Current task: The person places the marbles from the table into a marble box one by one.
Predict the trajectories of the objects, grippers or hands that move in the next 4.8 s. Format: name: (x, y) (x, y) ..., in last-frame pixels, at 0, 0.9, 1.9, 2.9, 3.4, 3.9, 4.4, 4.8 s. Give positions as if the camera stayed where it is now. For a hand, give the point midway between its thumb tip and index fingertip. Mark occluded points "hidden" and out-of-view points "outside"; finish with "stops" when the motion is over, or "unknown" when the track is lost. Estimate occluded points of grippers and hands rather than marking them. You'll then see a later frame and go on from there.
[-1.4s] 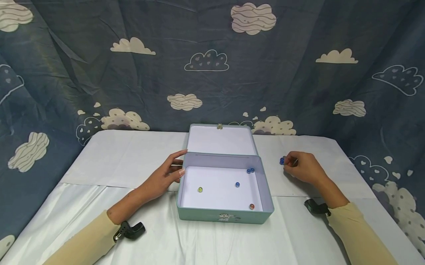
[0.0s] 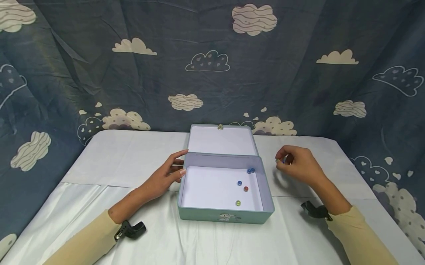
light green glass marble: (278, 160) (265, 164) (247, 179) stops
right hand: (283, 161) (271, 164) (268, 162) (285, 155) (287, 159) (286, 163) stops

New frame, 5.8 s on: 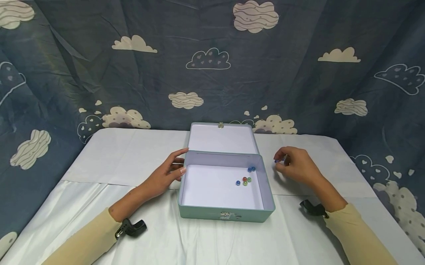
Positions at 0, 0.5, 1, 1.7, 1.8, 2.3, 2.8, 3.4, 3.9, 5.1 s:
blue glass marble: (276, 161) (270, 161) (261, 164) (257, 185) (256, 190) stops
right hand: (281, 163) (276, 162) (268, 165) (258, 172) (257, 172) (264, 163) (278, 155) (289, 153) (290, 158) (295, 161)

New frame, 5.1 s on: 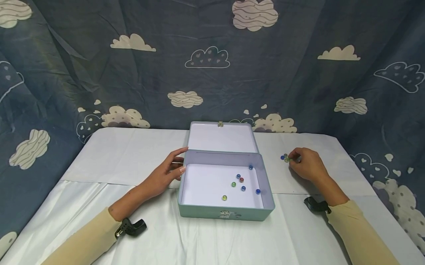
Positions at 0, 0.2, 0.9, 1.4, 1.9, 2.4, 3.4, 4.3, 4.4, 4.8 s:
green glass marble: (290, 157) (290, 157) (282, 158) (276, 158) (266, 161) (255, 167) (249, 168) stops
right hand: (295, 159) (296, 159) (290, 156) (281, 159) (271, 161) (261, 168) (269, 158) (285, 153) (287, 153) (289, 157)

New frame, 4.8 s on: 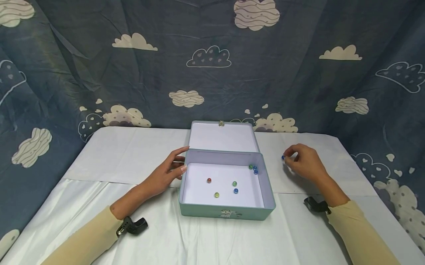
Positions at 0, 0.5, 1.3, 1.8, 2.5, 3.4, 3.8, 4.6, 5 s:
yellowish glass marble: hidden hidden hidden (281, 162) (267, 160) (256, 176) stops
right hand: (291, 157) (291, 162) (293, 165) (286, 161) (272, 160) (267, 161) (279, 152) (288, 157) (292, 156)

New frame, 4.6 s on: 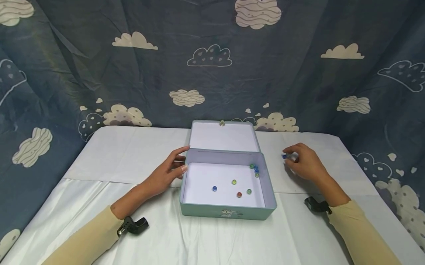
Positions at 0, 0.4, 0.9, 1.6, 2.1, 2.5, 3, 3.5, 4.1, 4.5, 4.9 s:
dark glass marble: (288, 155) (288, 155) (289, 157) (282, 156) (267, 160) (264, 163) (198, 198) stops
blue glass marble: (284, 156) (284, 156) (284, 156) hidden hidden hidden hidden hidden (283, 160) (281, 159) (276, 157)
right hand: (290, 156) (293, 155) (294, 159) (288, 155) (271, 160) (268, 165) (271, 161) (287, 152) (289, 162) (286, 158) (281, 157)

